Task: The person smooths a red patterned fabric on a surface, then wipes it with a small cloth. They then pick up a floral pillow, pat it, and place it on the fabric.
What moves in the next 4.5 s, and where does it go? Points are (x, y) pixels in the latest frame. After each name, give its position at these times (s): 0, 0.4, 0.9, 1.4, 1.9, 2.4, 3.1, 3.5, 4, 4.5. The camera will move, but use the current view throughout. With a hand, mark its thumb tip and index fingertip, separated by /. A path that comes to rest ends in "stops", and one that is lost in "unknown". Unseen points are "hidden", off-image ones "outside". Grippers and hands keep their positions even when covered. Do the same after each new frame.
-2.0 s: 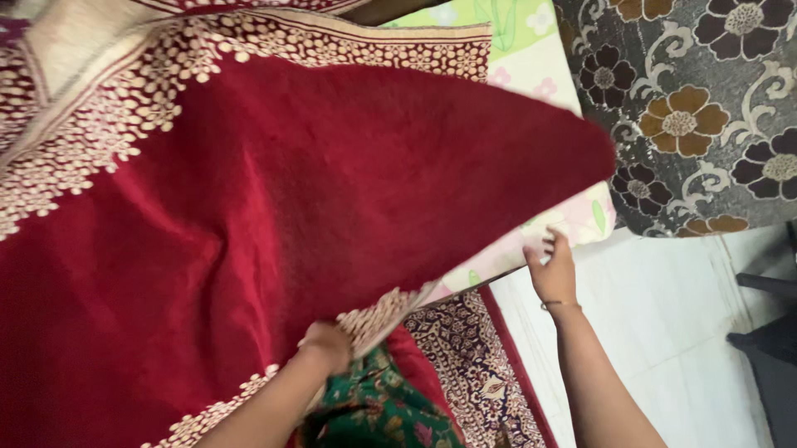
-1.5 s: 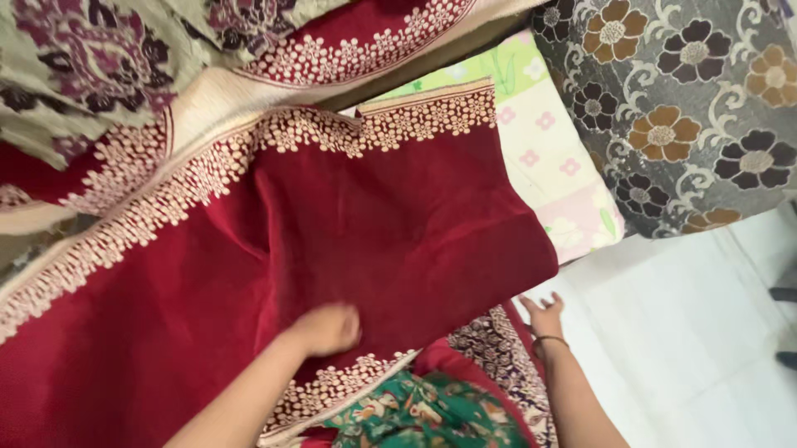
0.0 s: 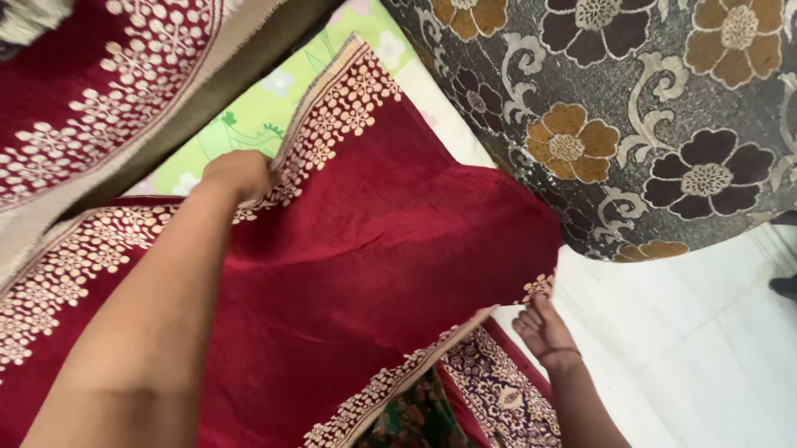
long red fabric with cream floral borders: (305, 292) (313, 230) (328, 223) (372, 218) (393, 226) (384, 232) (254, 196) (245, 191) (236, 201) (239, 197)
left hand: (272, 175)/(261, 166) (151, 25)/outside (296, 67)/outside (410, 59)/outside (406, 38)/(357, 3) (375, 10)/(346, 6) (379, 18)/(348, 10) (379, 19)/(347, 15) (416, 41)/(371, 10) (405, 56)/(375, 23)
right hand: (540, 294)/(537, 304) (636, 291)/(643, 272) (572, 283)/(604, 286) (497, 168)/(556, 224) (485, 178)/(512, 216) (424, 181)/(445, 141) (412, 131)/(462, 102) (408, 133)/(429, 89) (387, 98)/(429, 75) (384, 89)/(427, 75)

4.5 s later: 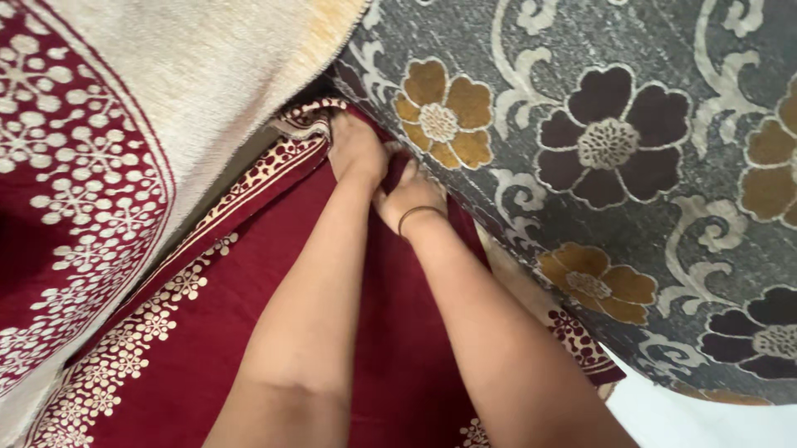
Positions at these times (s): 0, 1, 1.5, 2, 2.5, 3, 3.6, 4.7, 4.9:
long red fabric with cream floral borders: (224, 336) (247, 291) (352, 329) (359, 333) (287, 320) (299, 311) (297, 326) (283, 351) (285, 368)
left hand: (391, 143)/(353, 113) (354, 117)/(318, 115) (389, 163)/(341, 119) (390, 210)/(342, 147) (492, 263)/(467, 219) (499, 266)/(473, 230) (504, 273)/(493, 239) (220, 366)/(186, 364) (232, 364)/(182, 357)
right hand: (371, 185)/(418, 157) (384, 225)/(442, 184) (402, 306)/(447, 262) (446, 245)/(495, 241) (474, 322)/(508, 284) (510, 312)/(527, 296) (509, 329)/(519, 296) (498, 289)/(531, 251) (497, 279)/(529, 244)

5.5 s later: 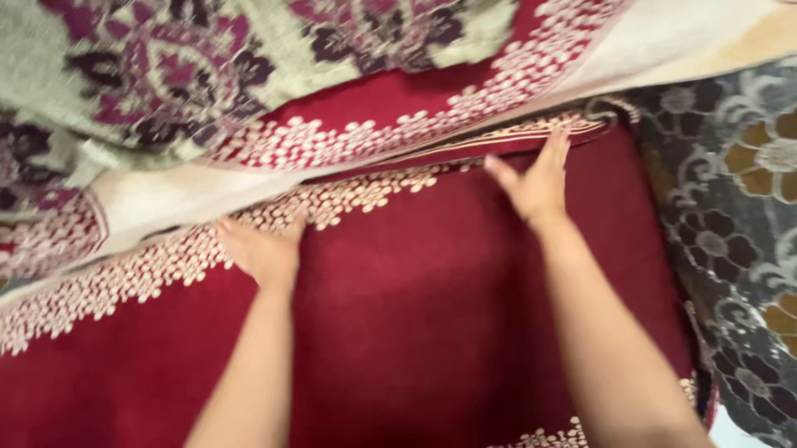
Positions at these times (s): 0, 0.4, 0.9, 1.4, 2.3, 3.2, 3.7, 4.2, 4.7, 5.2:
long red fabric with cream floral borders: (361, 311) (343, 314) (368, 307) (366, 305) (367, 303) (375, 311) (357, 310) (378, 313) (403, 310) (400, 303)
left hand: (309, 215)/(225, 218) (301, 191)/(222, 207) (303, 189)/(229, 207) (303, 206)/(226, 223) (313, 184)/(239, 197) (301, 201)/(225, 218) (299, 201)/(222, 222) (358, 203)/(287, 211) (366, 179)/(296, 193) (370, 189)/(296, 208)
right hand: (489, 165)/(560, 130) (470, 149)/(541, 111) (463, 148)/(528, 108) (524, 142)/(600, 120) (528, 144)/(579, 117) (548, 127)/(597, 106) (393, 177)/(471, 157) (409, 161)/(471, 137) (422, 170)/(491, 145) (416, 152)/(465, 120)

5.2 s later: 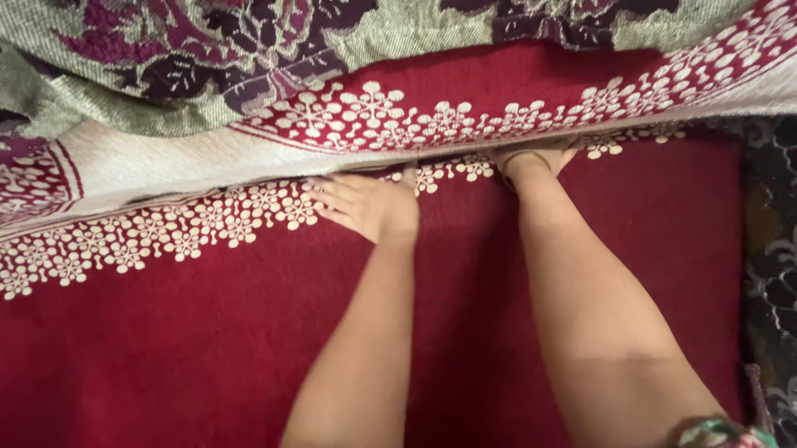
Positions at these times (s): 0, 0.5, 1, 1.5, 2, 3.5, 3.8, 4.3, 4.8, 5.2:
long red fabric with cream floral borders: (430, 305) (445, 307) (434, 301) (429, 296) (426, 293) (480, 286) (491, 265) (517, 272) (564, 301) (558, 294)
left hand: (415, 168)/(324, 176) (421, 148)/(330, 152) (395, 159)/(329, 158) (407, 154)/(324, 154) (413, 156)/(321, 159) (694, 406)/(703, 357) (721, 429)/(725, 378) outside/(717, 397) (718, 423)/(722, 389) (671, 392)/(704, 354)
right hand: (476, 131)/(540, 101) (503, 147)/(550, 127) (564, 129)/(655, 107) (565, 116)/(635, 81) (605, 139)/(695, 116) (714, 446)/(719, 447) (665, 418)/(662, 412) (648, 422)/(642, 426) (678, 435)/(699, 420) (674, 406)/(718, 403)

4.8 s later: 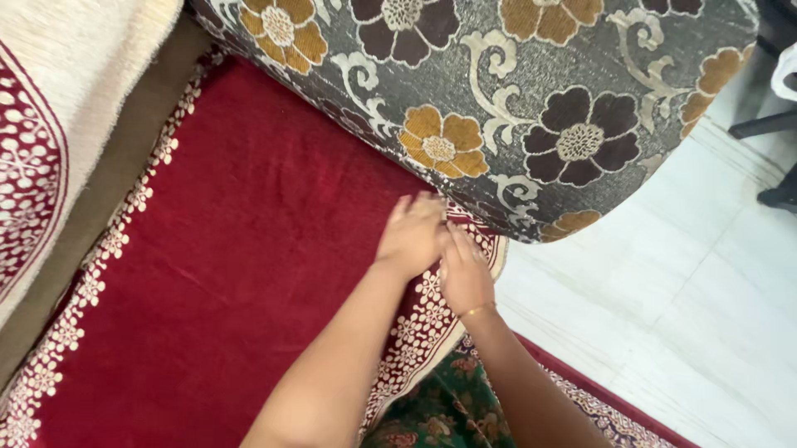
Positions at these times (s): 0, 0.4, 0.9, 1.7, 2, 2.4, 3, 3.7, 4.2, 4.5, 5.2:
long red fabric with cream floral borders: (237, 268) (231, 267) (228, 262) (227, 270) (208, 298) (246, 332) stops
left hand: (445, 227)/(441, 198) (417, 232)/(412, 186) (413, 230)/(414, 187) (417, 239)/(414, 189) (399, 292)/(394, 242) outside outside outside outside outside outside
right hand: (445, 256)/(450, 233) (417, 243)/(446, 210) (417, 197)/(448, 199) (413, 202)/(443, 191) (408, 174)/(437, 178) (445, 244)/(473, 218) outside outside outside outside outside

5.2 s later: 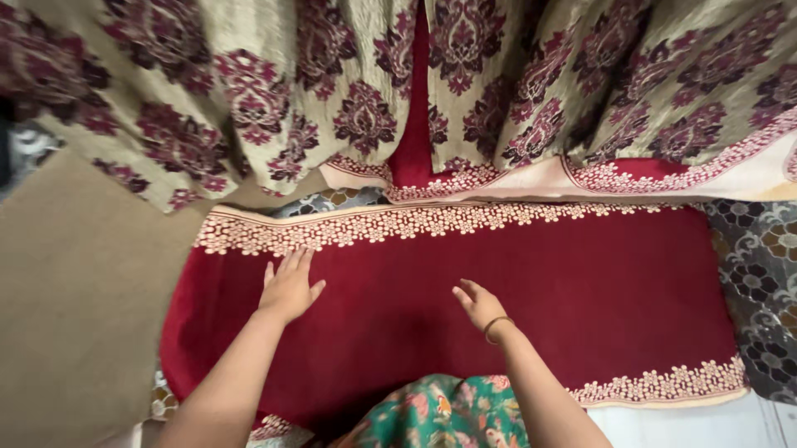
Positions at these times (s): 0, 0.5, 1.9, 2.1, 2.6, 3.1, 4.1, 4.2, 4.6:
long red fabric with cream floral borders: (430, 299) (430, 299) (419, 346) (415, 350) (420, 337) (404, 313) (424, 299) (505, 273) (536, 289)
left hand: (323, 284)/(308, 249) (374, 259)/(358, 234) (362, 204)/(342, 204) (362, 206)/(343, 208) (354, 231)/(332, 213) (223, 363)/(173, 385) (286, 338)/(284, 344) (379, 324)/(375, 321) (403, 324)/(389, 313)
right hand: (456, 290)/(464, 279) (464, 239)/(487, 225) (507, 215)/(531, 210) (503, 215)/(526, 210) (506, 211)/(527, 205) (402, 277)/(420, 255) (400, 269)/(394, 269) (429, 258)/(414, 262) (471, 284)/(472, 284)

